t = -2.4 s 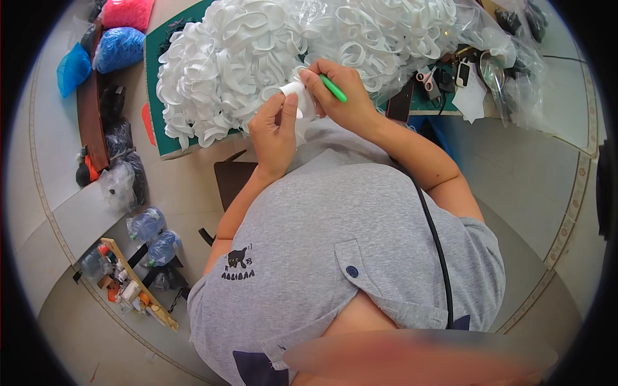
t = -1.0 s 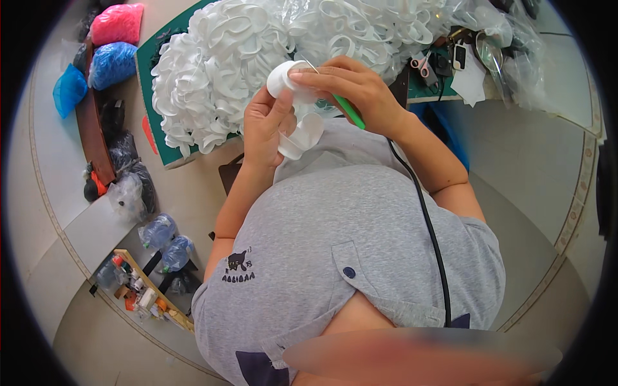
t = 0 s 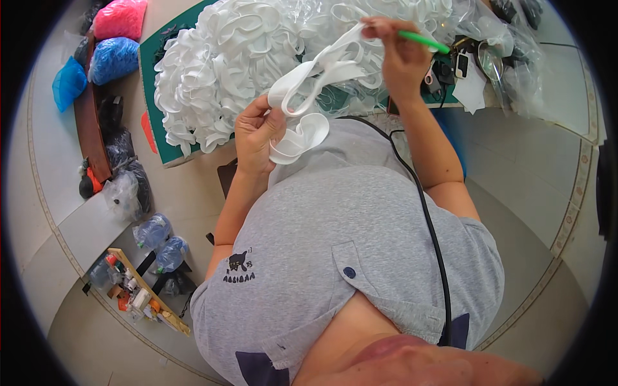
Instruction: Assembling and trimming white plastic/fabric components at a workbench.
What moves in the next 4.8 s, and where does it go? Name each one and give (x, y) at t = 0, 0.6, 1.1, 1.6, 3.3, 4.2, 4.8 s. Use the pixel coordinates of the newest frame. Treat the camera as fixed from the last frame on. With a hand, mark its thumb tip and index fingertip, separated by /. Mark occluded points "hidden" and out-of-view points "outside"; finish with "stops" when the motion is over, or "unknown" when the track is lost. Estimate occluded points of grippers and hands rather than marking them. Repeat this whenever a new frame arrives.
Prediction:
green-handled trimming tool: (423, 41) (413, 34) (416, 49) (378, 63) (420, 103) (399, 91) (390, 130)
white looped plastic strap: (301, 95) (319, 83) (310, 84) (321, 86) (342, 91) (320, 68) (318, 73)
left hand: (280, 112)/(280, 95) (307, 78)/(326, 88) (295, 90)/(311, 86) (326, 97)/(315, 90) (306, 44)/(319, 52) (315, 100)/(315, 79) (311, 103)/(310, 83)
right hand: (383, 27)/(378, 22) (375, 33)/(359, 32) (384, 39)/(362, 43) (340, 58)/(333, 57) (395, 102)/(396, 74) (352, 102)/(350, 94) (352, 100)/(350, 89)

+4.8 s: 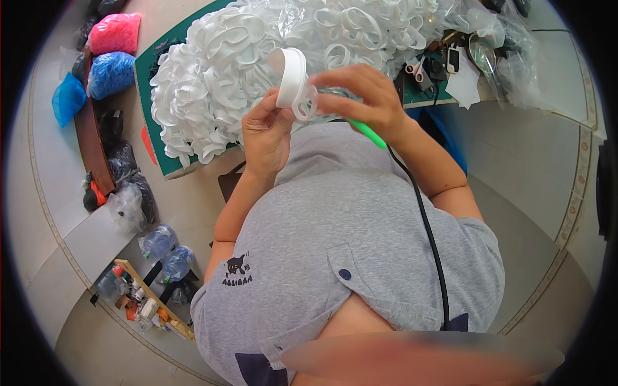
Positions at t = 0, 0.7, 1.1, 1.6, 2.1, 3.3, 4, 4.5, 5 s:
green-handled trimming tool: (367, 133) (413, 41) (376, 78) (363, 73) (354, 145) (429, 120) (343, 91) (442, 142) (365, 120)
white looped plastic strap: (294, 83) (309, 92) (301, 89) (301, 108) (288, 95) hidden hidden hidden hidden
white plastic scrap: hidden hidden hidden hidden hidden (289, 116) (291, 102) (410, 124) hidden
white plastic piece with ragged edges: hidden hidden hidden hidden hidden hidden hidden (296, 95) (302, 110)
left hand: (290, 112)/(288, 94) (286, 91)/(307, 87) (269, 85)/(290, 77) (274, 96)/(297, 106) (266, 82)/(283, 79) (288, 116)/(294, 108) (294, 108)/(298, 105) (301, 121)/(305, 115) (299, 106)/(297, 103)
right hand: (328, 107)/(324, 96) (402, 35)/(378, 34) (339, 62)/(334, 61) (333, 64)/(331, 74) (319, 135)/(320, 126) (416, 112)/(420, 112) (318, 99)/(317, 88) (425, 137)/(424, 131) (356, 118)/(371, 109)

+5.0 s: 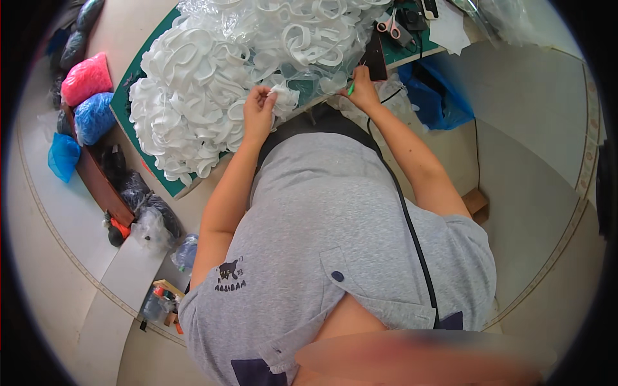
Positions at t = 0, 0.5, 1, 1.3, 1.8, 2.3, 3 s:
green-handled trimming tool: (351, 89) (370, 115) (394, 109) (352, 100) (373, 112) (368, 105) (342, 100)
white plastic piece with ragged edges: (282, 98) (309, 105) (275, 84) (275, 84) (275, 84) (297, 104) (297, 105)
left hand: (276, 95)/(274, 93) (296, 98)/(303, 93) (292, 100)/(300, 89) (324, 117)/(329, 112) (311, 102)/(314, 93) (295, 96)/(296, 91) (279, 81)/(276, 73)
right hand: (342, 90)/(354, 76) (365, 117)/(371, 111) (390, 101)/(397, 103) (334, 96)/(342, 102) (360, 115)/(372, 114) (356, 102)/(367, 103) (314, 106)/(334, 98)

